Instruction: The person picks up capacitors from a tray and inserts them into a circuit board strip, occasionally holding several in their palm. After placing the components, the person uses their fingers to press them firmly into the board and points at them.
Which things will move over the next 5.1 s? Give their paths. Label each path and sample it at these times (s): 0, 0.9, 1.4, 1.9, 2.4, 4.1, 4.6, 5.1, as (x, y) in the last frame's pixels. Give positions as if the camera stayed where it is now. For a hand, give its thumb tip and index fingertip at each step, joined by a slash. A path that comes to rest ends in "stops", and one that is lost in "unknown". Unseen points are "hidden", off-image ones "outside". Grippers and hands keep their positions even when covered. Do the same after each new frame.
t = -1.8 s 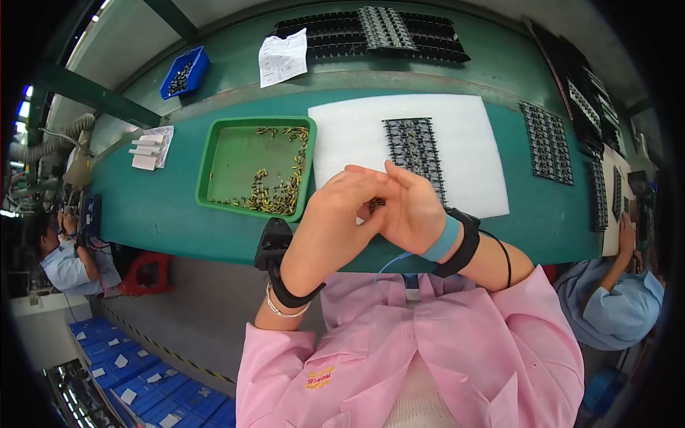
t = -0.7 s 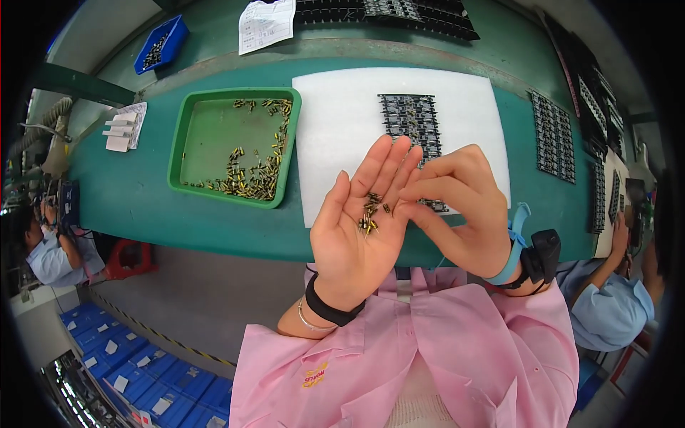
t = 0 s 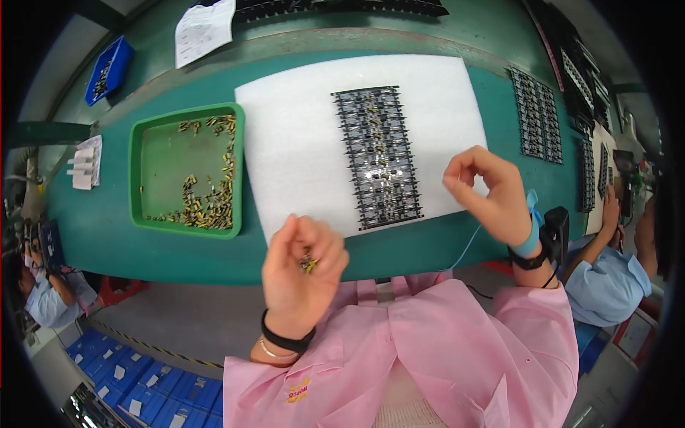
handful of black and yellow capacitors: (308, 263) hidden hidden (227, 194) hidden hidden hidden hidden
black and yellow capacitor: hidden (399, 166) (421, 118) (410, 96) (401, 78) (321, 61) stops
left hand: (286, 217)/(313, 229) (199, 196)/(195, 184) (179, 173)/(182, 182) (212, 170)/(228, 182) (238, 181)/(239, 219) unknown
right hand: (448, 189)/(452, 182) (407, 161)/(410, 160) (426, 114)/(426, 111) (398, 113)/(401, 109) (407, 79)/(408, 77) (328, 61)/(326, 56) stops

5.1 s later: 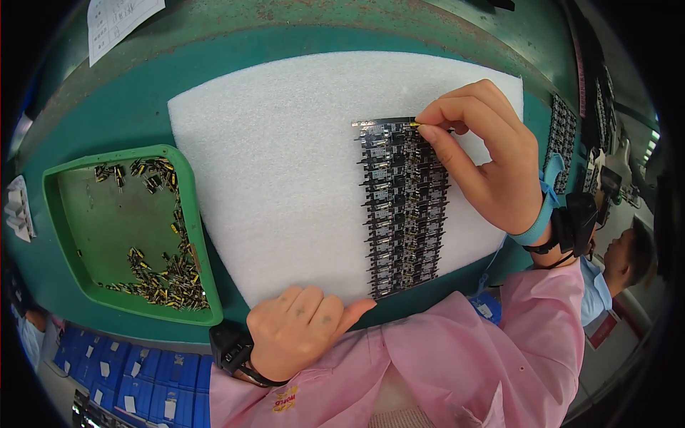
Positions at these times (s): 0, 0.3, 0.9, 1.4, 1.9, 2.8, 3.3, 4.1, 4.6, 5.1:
right hand: (434, 131)/(435, 119) (430, 132)/(431, 121) (420, 133)/(426, 123) (414, 128)/(423, 121) (408, 127)/(416, 123) (429, 142)/(431, 123) (404, 130)/(407, 120) (426, 134)/(423, 122) (429, 134)/(431, 126) (506, 131)/(501, 122)

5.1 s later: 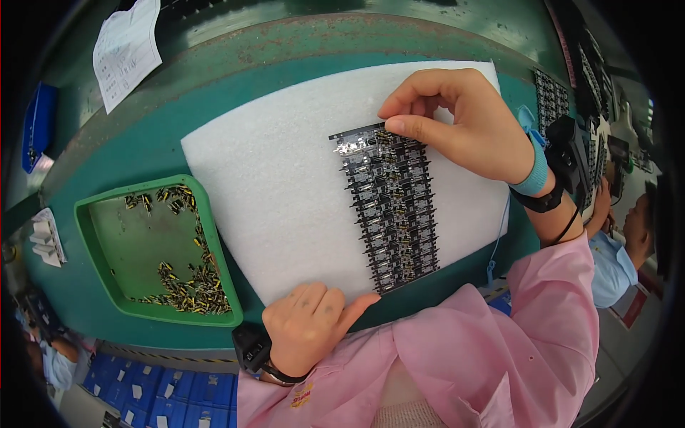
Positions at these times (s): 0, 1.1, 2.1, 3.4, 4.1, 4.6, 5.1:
black and yellow capacitor: hidden hidden hidden hidden (506, 216) (490, 207) (484, 209)
right hand: (397, 125)/(394, 120) (389, 127)/(385, 120) (419, 126)/(409, 105) outside (512, 221)/(516, 206) (495, 214)/(504, 190) (488, 216)/(499, 192)

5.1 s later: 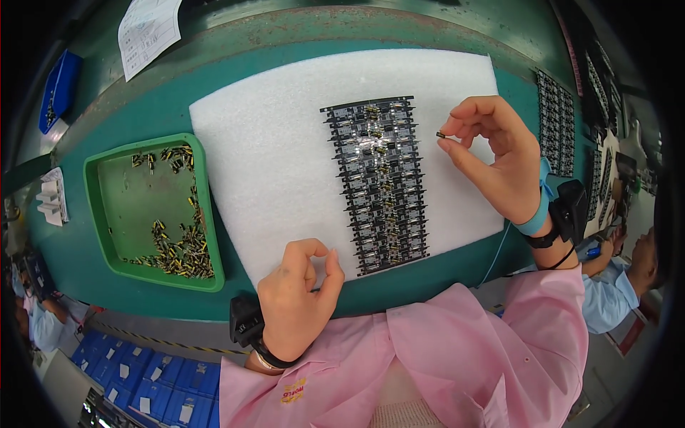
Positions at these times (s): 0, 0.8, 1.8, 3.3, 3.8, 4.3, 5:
black and yellow capacitor: (441, 135) (323, 119) (307, 125) (296, 128) (290, 130) (287, 126) (326, 122)
right hand: (448, 145)/(452, 114) (338, 119)/(342, 112) (322, 124)/(326, 118) (311, 126)/(293, 119) (304, 126)/(289, 120) (304, 118)/(304, 101) (306, 122)/(317, 109)

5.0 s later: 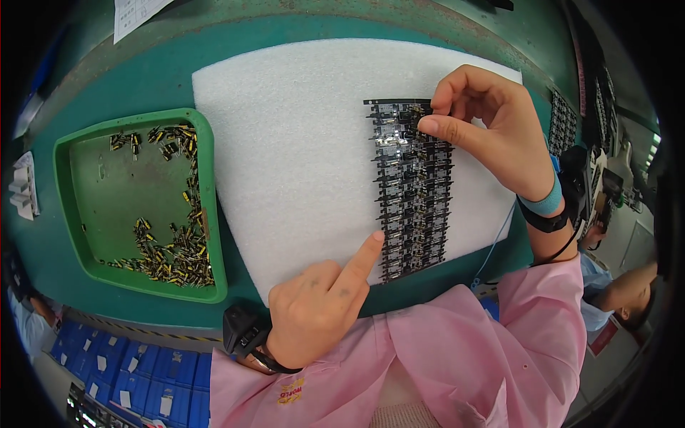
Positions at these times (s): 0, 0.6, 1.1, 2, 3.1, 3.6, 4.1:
left hand: (341, 274)/(375, 233) (348, 271)/(386, 228) (352, 271)/(388, 230) (409, 282)/(453, 243) (440, 388)/(497, 371) (470, 417)/(504, 419) (471, 398)/(503, 390)
right hand: (423, 126)/(436, 112) (437, 130)/(451, 112) (443, 132)/(454, 113) (534, 159)/(540, 147) (593, 280)/(597, 296) outside (477, 424)/outside

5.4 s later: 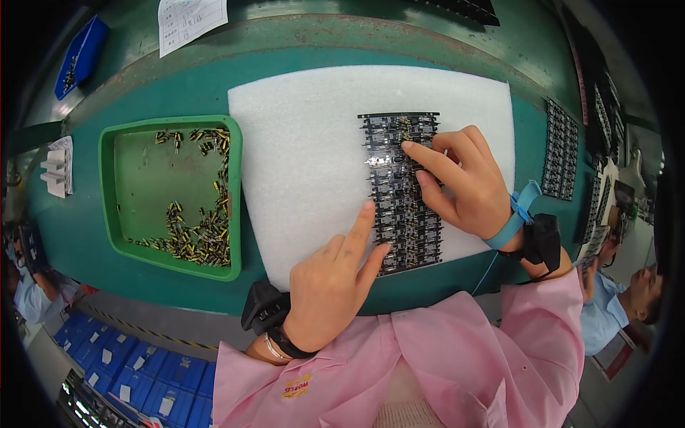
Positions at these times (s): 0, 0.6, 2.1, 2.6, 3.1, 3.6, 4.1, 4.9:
black and yellow capacitor: hidden hidden (409, 334) (408, 347) (361, 382) outside hidden hidden
left hand: (377, 251)/(369, 202) (384, 297)/(384, 242) (388, 340)/(383, 328) (396, 347)/(392, 349) (353, 384)/(351, 383) outside (251, 411)/(233, 411) (375, 247)/(359, 203)
right hand: (430, 172)/(407, 146) (429, 277)/(425, 271) (415, 329)/(419, 326) (414, 347)/(417, 342) (376, 381)/(373, 387) outside (274, 398)/(267, 408) unknown

